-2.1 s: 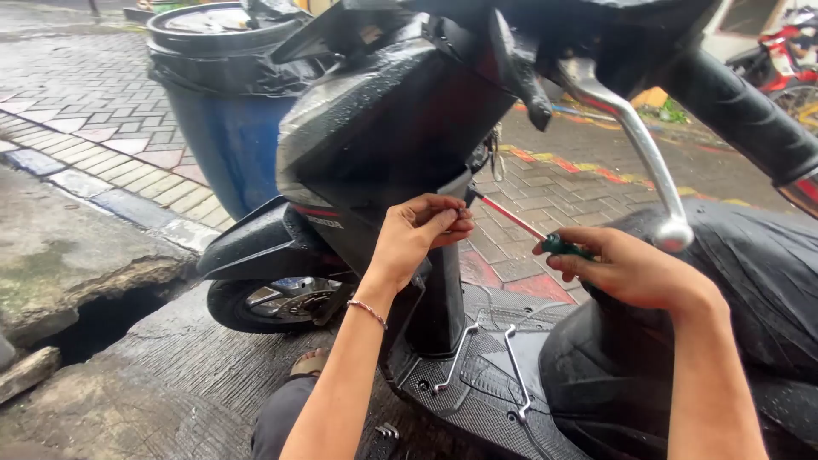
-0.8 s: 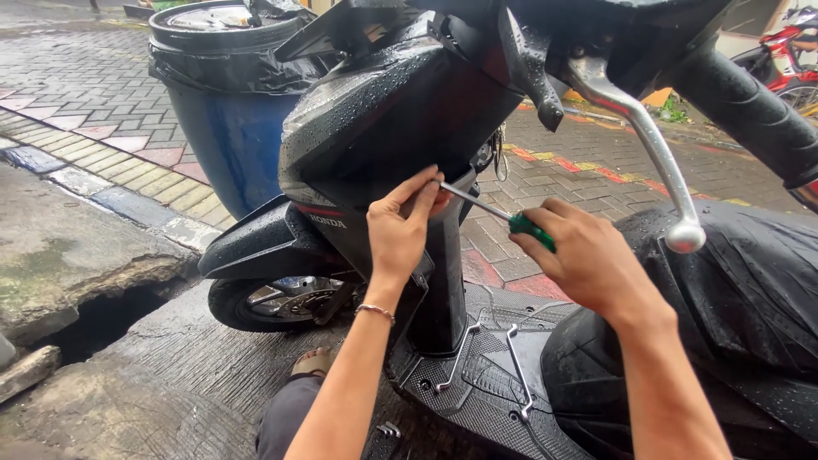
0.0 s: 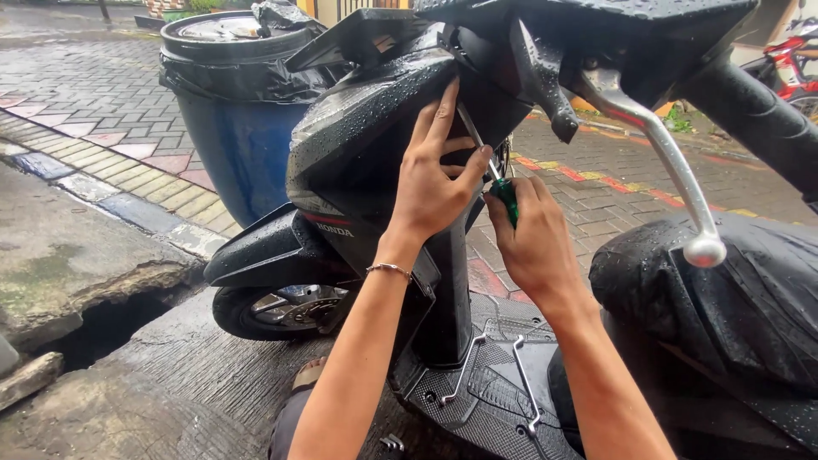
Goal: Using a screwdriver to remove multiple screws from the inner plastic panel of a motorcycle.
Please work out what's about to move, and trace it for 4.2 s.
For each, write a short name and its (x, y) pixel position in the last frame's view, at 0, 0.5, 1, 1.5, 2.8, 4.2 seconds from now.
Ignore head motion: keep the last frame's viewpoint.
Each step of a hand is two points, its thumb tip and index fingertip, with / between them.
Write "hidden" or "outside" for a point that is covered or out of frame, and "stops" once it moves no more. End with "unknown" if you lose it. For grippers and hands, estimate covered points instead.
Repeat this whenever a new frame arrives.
green-handled screwdriver: (498, 180) (500, 176) (497, 175) (497, 172) (489, 179) (515, 164)
left hand: (486, 150)/(455, 81) (491, 148)/(450, 82) (486, 149)/(447, 95) (499, 152)/(500, 146) (490, 150)/(506, 155) (512, 135)/(526, 130)
right hand: (490, 195)/(502, 203) (493, 192)/(504, 203) (487, 189)/(495, 197) (470, 214)/(497, 185) (498, 187)/(479, 209) (519, 185)/(531, 196)

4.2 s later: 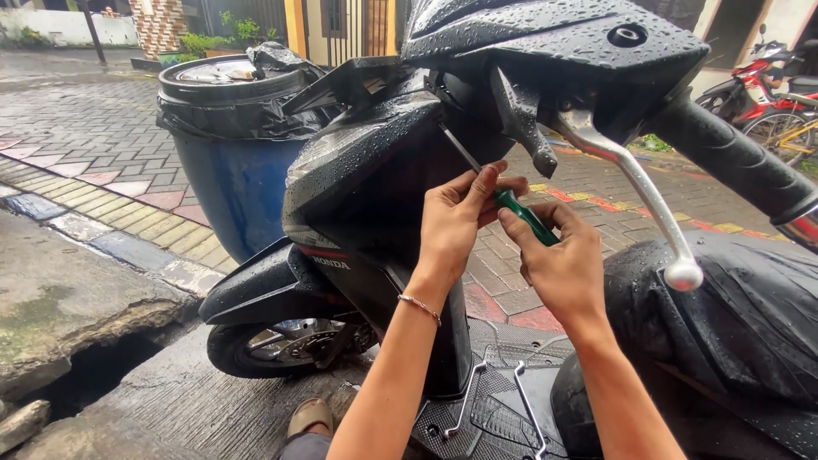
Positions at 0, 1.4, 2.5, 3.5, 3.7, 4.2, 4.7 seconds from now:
green-handled screwdriver: (500, 193) (490, 197) (477, 198) stops
left hand: (495, 166)/(508, 161) (486, 164)/(493, 169) (472, 178)/(488, 174) (477, 177)/(486, 172) (465, 167)/(490, 169) (472, 184)/(493, 173) (485, 188)/(499, 186)
right hand: (505, 212)/(517, 222) (488, 228)/(504, 226) (498, 201)/(468, 216) (467, 249)/(491, 227) (478, 227)/(485, 221) (495, 207)/(483, 236) (475, 221)/(474, 245)

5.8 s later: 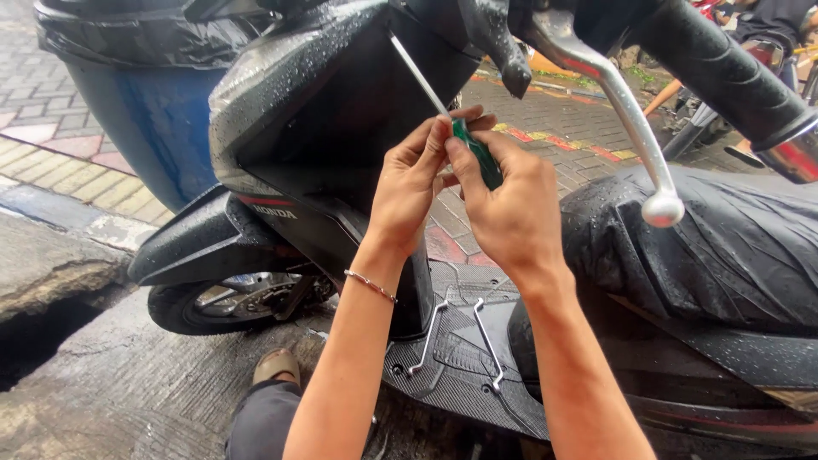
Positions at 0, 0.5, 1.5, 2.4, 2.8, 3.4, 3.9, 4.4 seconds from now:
green-handled screwdriver: (455, 124) (452, 128) (451, 122) (455, 130) (456, 126) (443, 129) (438, 129) (447, 125)
left hand: (448, 115)/(474, 105) (400, 116)/(449, 125) (408, 159)/(404, 181) (410, 161)/(405, 181) (418, 170)/(404, 174) (445, 141)/(442, 127) (405, 131)/(409, 147) (417, 170)/(403, 165)
right hand: (455, 136)/(454, 147) (450, 142)/(457, 151) (452, 127)/(446, 159) (453, 124)/(443, 159) (445, 138)/(450, 153) (449, 112)/(474, 133) (430, 158)/(460, 147) (432, 142)/(457, 146)

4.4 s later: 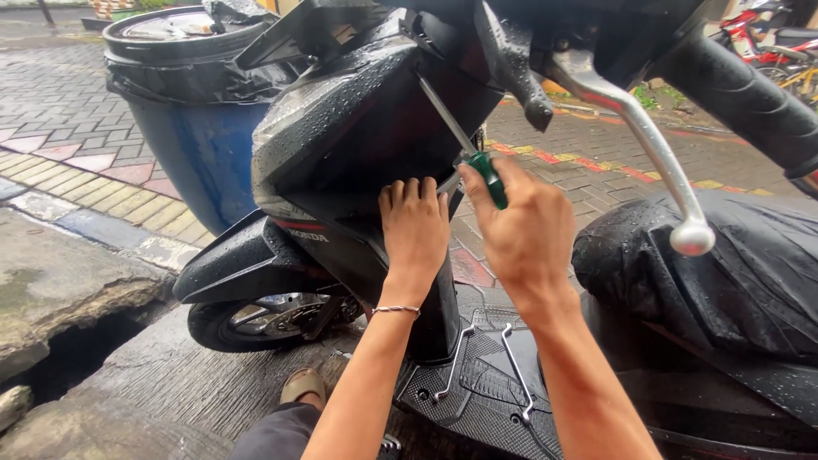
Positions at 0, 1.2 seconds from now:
right hand: (461, 171)/(485, 174) (465, 142)/(478, 185)

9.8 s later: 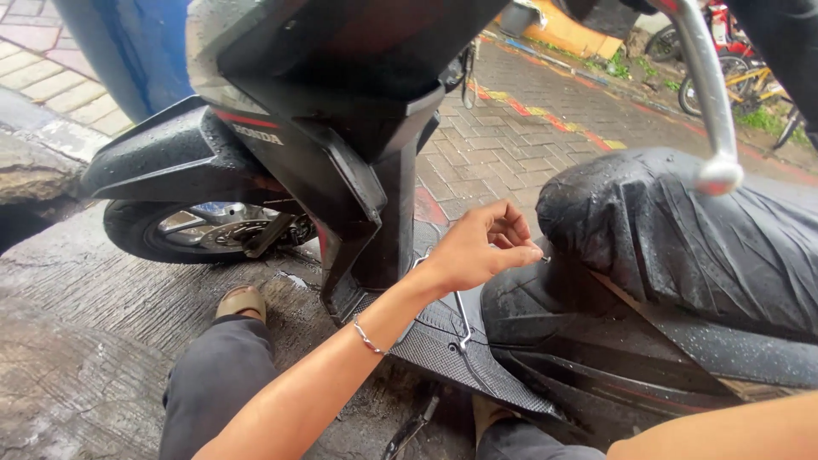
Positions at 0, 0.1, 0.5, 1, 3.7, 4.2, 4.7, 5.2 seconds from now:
green-handled screwdriver: hidden (768, 412) (545, 198) (556, 183) (489, 228) (506, 185) (545, 170) (496, 181)
small metal screw: (546, 258) (550, 246) (528, 216) hidden hidden hidden (518, 181) (471, 198)
left hand: (535, 252)/(527, 236) (540, 241)/(522, 226) (520, 220)/(502, 209) (535, 256)/(531, 250) unknown

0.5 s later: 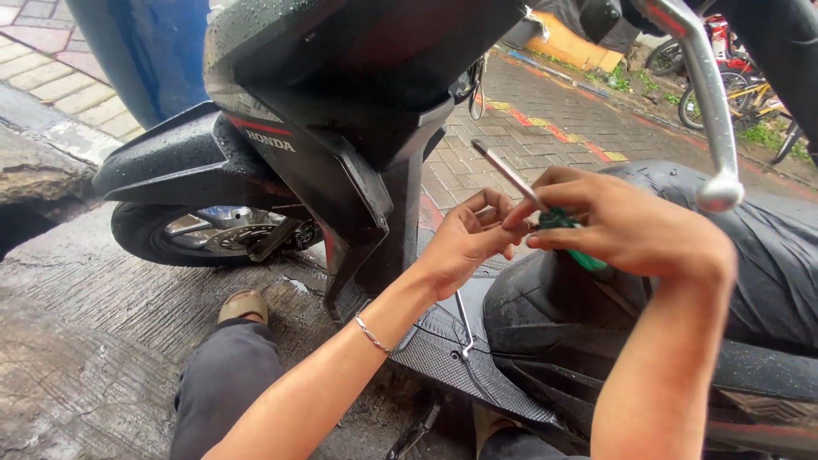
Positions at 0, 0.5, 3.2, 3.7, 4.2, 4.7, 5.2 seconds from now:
green-handled screwdriver: (546, 212) (556, 197) (491, 238) (507, 196) (546, 184) (498, 193) (508, 221)
small metal screw: (529, 229) hidden hidden hidden (519, 194) (473, 210) hidden
left hand: (521, 233)/(504, 222) (536, 267)/(532, 261) unknown
right hand: (521, 241)/(510, 235) (537, 222)/(531, 218) (488, 253)/(483, 233) (496, 205)/(483, 194) (524, 191)/(503, 170) (482, 215)/(464, 201) (501, 236)/(489, 230)

